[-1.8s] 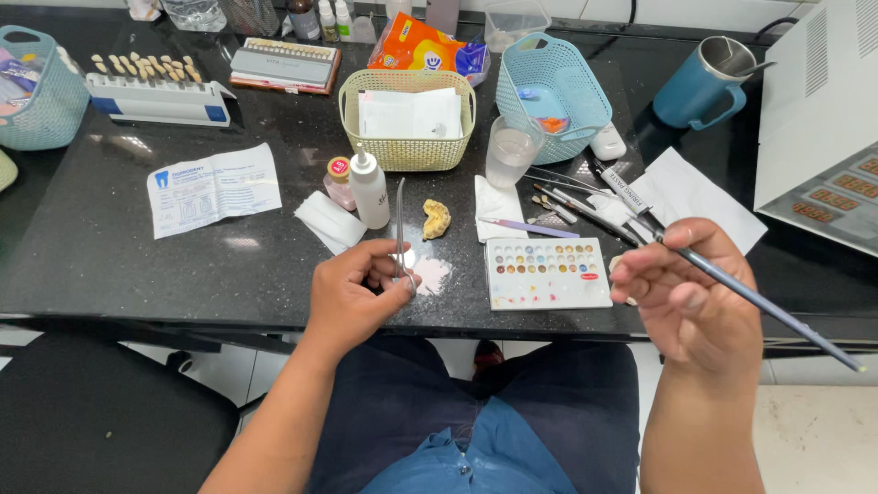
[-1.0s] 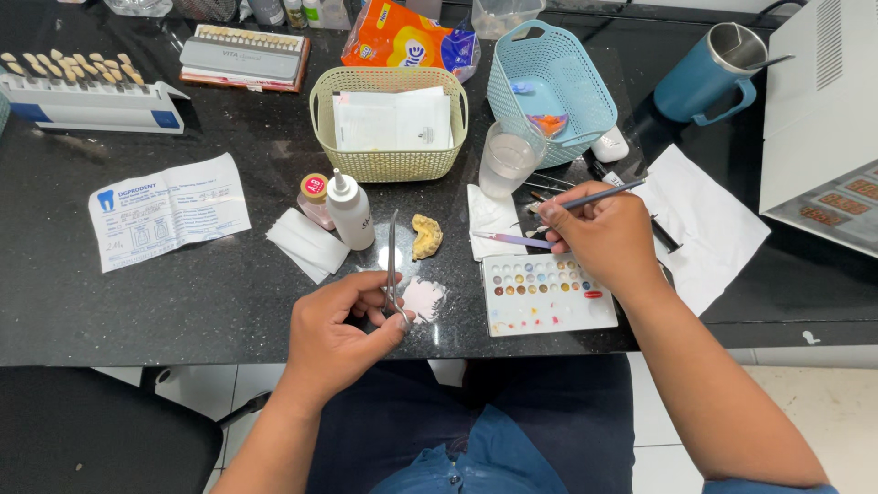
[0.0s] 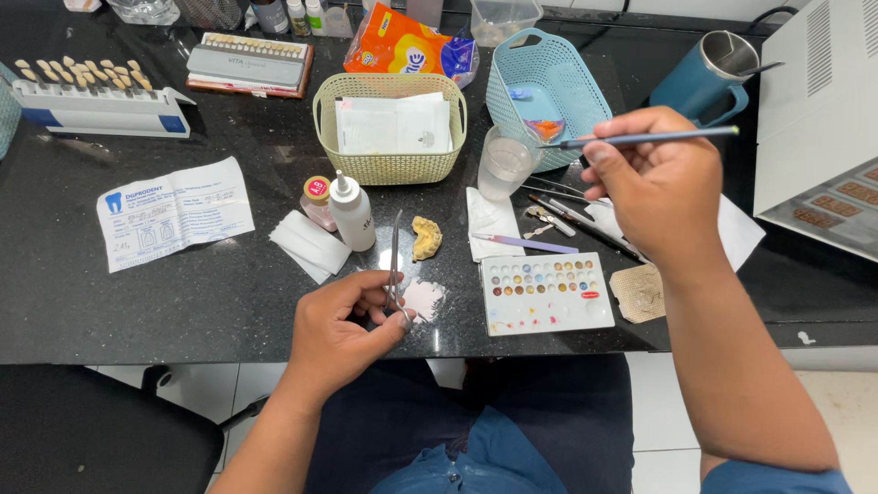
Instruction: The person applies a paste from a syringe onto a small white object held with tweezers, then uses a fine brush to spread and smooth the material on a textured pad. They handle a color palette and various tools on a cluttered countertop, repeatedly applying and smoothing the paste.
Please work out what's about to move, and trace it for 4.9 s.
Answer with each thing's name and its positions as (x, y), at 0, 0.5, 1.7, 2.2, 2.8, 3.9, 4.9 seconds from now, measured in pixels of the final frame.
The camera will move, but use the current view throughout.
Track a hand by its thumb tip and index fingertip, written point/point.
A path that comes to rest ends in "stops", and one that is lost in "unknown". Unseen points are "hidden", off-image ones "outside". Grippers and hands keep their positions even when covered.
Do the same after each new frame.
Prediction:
fine brush with blue-grey handle: (639, 137) (627, 118) (776, 227) (706, 333) (693, 350) (769, 350) (698, 369)
steel locking forceps: (395, 268) (390, 267) (400, 274) (398, 279) (398, 280) (391, 283) (385, 283)
right hand: (594, 141)/(600, 132) (576, 124)/(586, 123) (739, 224)/(758, 212) (677, 321)/(705, 319) (660, 334)/(693, 336) (753, 340)/(776, 343) (659, 349)/(697, 355)

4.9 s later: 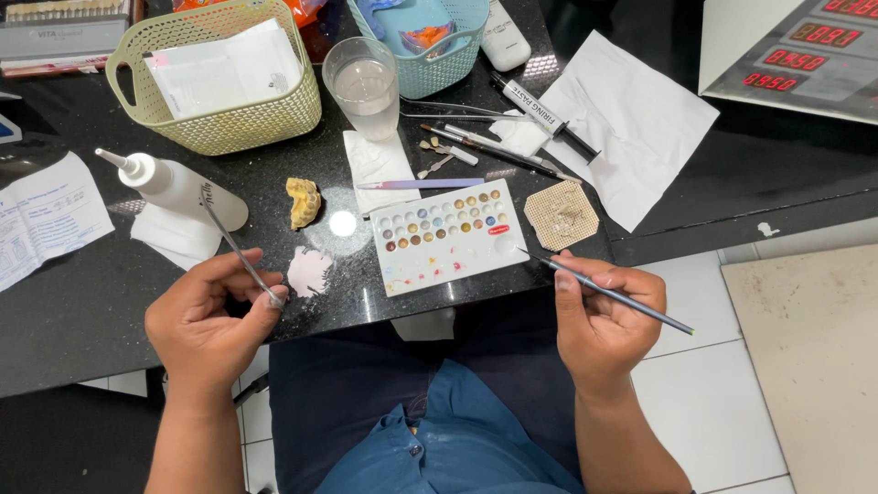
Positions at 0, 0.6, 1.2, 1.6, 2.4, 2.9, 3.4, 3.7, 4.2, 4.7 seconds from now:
fine brush with blue-grey handle: (608, 291) (620, 296) (657, 285) (647, 282) (639, 284) stops
steel locking forceps: (240, 254) (236, 250) (222, 237) stops
left hand: (278, 285)/(253, 255) (278, 284)/(253, 254) (272, 274)/(250, 251) stops
right hand: (567, 275)/(605, 275) (580, 278)/(619, 283) (623, 258)/(661, 273) (610, 254)/(646, 266) (605, 254)/(638, 266) stops

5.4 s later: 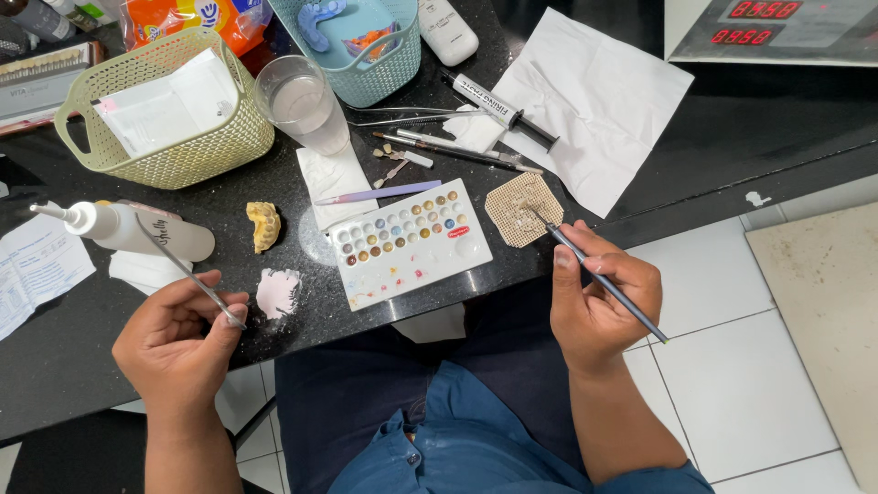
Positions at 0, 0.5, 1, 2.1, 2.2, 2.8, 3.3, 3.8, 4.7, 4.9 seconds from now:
fine brush with blue-grey handle: (599, 276) (599, 279) (601, 278) (579, 284) (575, 283) (577, 277) (584, 277) (587, 275) (654, 122) (641, 112)
steel locking forceps: (185, 270) (189, 271) (189, 271) (215, 292) (218, 292) (212, 294) (214, 296) (219, 293) (246, 316) (250, 322)
left hand: (237, 299)/(212, 277) (238, 299)/(213, 275) (237, 301)/(212, 277) (248, 309)/(215, 286) (254, 310)/(216, 286) (248, 314)/(213, 290) (251, 311)/(215, 294) (252, 312)/(216, 291) (272, 326)/(235, 295) (272, 325)/(234, 304)
right hand: (565, 249)/(595, 258) (560, 250)/(590, 260) (563, 248)/(592, 258) (552, 252)/(581, 263) (551, 251)/(579, 263) (551, 249)/(580, 262) (558, 242)/(584, 256) (560, 244)/(593, 254) (624, 137)/(659, 109) (614, 126)/(651, 90)

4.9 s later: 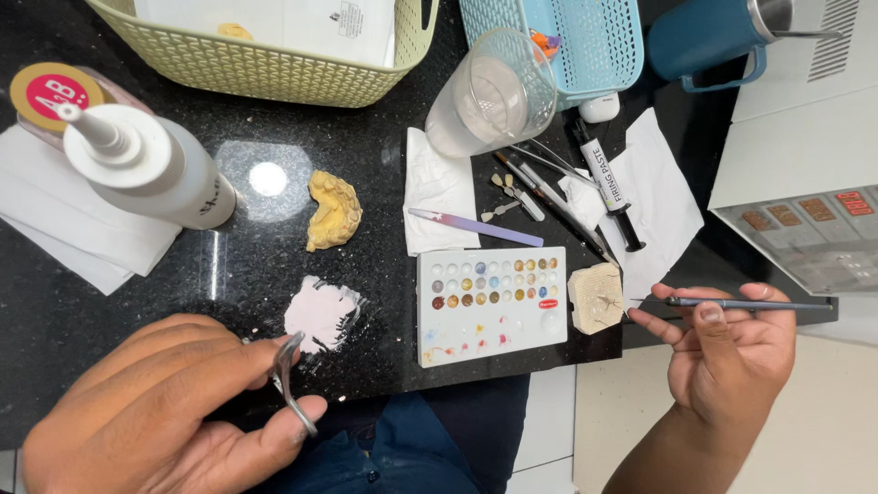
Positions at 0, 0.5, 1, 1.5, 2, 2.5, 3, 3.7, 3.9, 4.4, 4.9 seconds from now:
fine brush with blue-grey handle: (734, 303) (726, 277) (720, 269) (730, 264) (727, 260) (729, 264) (730, 261) (754, 366) (742, 394) (683, 358) (670, 347)
steel locking forceps: (285, 377) (290, 399) (291, 398) (291, 400) (289, 396) (289, 392) (290, 388) (285, 338) (261, 330) (252, 329) (250, 336)
left hand: (317, 390)/(268, 340) (301, 431)/(285, 348) (300, 429)/(285, 346) (301, 429)/(285, 352) (303, 425)/(285, 350) (303, 425)/(282, 346) (310, 414)/(284, 343) (306, 383)/(267, 333) (295, 381)/(259, 325) (295, 369)/(264, 314) (294, 372)/(260, 322)
right hand: (710, 301)/(744, 289) (703, 279)/(727, 256) (696, 274)/(721, 244) (698, 273)/(728, 246) (693, 270)/(724, 246) (699, 272)/(727, 248) (695, 272)/(724, 248) (750, 375)/(778, 359) (699, 378)/(714, 370) (582, 335)/(662, 340) (590, 348)/(657, 333)

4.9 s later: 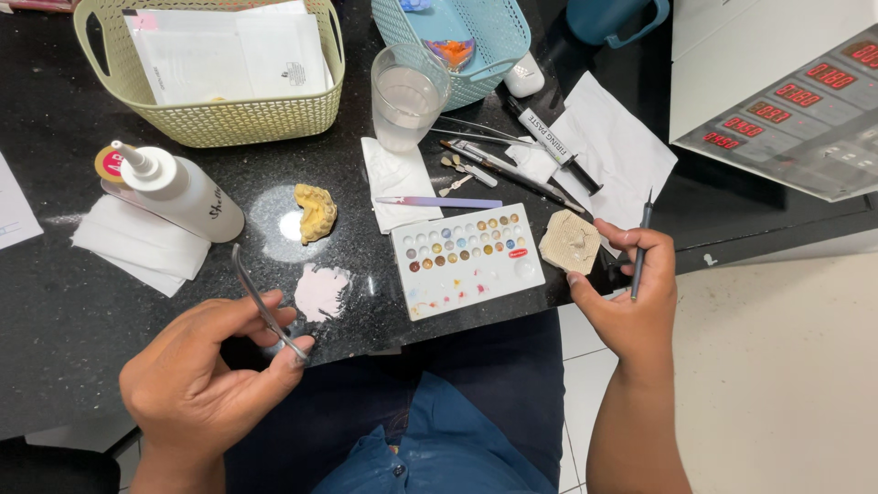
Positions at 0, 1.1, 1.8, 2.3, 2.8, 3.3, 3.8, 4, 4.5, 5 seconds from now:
fine brush with blue-grey handle: (641, 248) (644, 231) (657, 236) (736, 209) (782, 202) (817, 200) (767, 102) (642, 31) (454, 70) (437, 90)
steel locking forceps: (263, 306) (273, 324) (274, 322) (268, 321) (269, 321) (266, 322) (268, 304) (270, 302) (271, 314) (273, 315)
beige honeycomb firing tray: (569, 243) (569, 241) (585, 243) (632, 242) (655, 243) (670, 246) (577, 169) (482, 159) (377, 199) (363, 210)
left hand: (305, 329)/(267, 294) (311, 337)/(272, 307) (313, 337)/(268, 310) (311, 340)/(272, 301) (306, 341)/(272, 301) (304, 341)/(271, 302) (302, 342)/(268, 295) (297, 350)/(261, 301) stops
right hand: (574, 274)/(625, 239) (559, 275)/(624, 233) (578, 276)/(638, 241) (634, 293)/(719, 227) (658, 305)/(762, 220) (671, 311)/(786, 218) (594, 267)/(722, 121) (527, 254)/(605, 78) (422, 264)/(446, 113) (409, 266)/(427, 134)

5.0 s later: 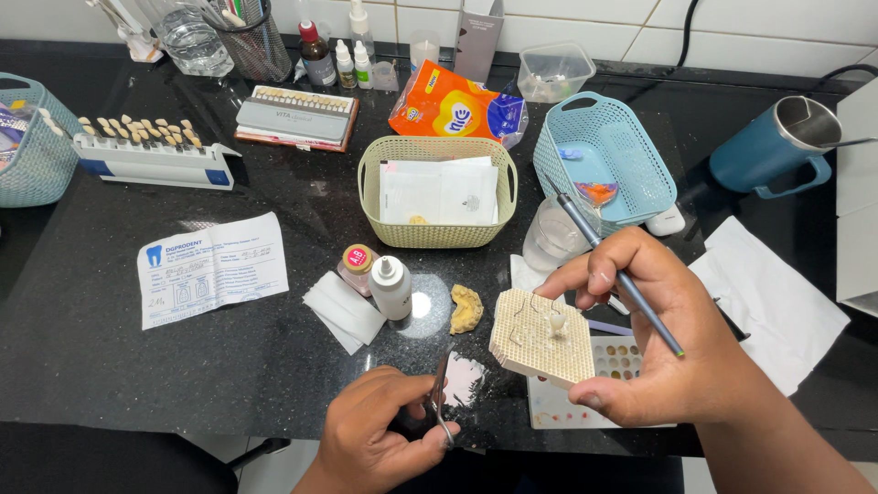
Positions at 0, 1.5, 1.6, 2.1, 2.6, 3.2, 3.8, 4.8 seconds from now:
fine brush with blue-grey handle: (615, 268) (788, 427) (801, 441) (832, 476) (826, 474) (873, 474) hidden hidden
steel locking forceps: (440, 394) (399, 381) (395, 381) (384, 355) (383, 348) (387, 354) stops
beige honeycomb firing tray: (542, 338) (698, 395) stops
printed dental order slip: (213, 269) (213, 269) (213, 269) (213, 269) (213, 269) (213, 269) (213, 269) (618, 166)
left hand: (454, 430)/(433, 385) (393, 450)/(380, 404) (389, 450)/(375, 406) (374, 419)/(365, 393) (351, 391)/(360, 380) (491, 335)/(477, 315) (262, 279)/(208, 270) (595, 159)/(594, 140)
right hand: (580, 392)/(600, 292) (679, 429)/(759, 422) (694, 436)/(776, 435) (730, 479)/(776, 464) outside/(787, 453) (834, 484)/(809, 487) (820, 426)/(806, 431) (820, 418)/(815, 429)

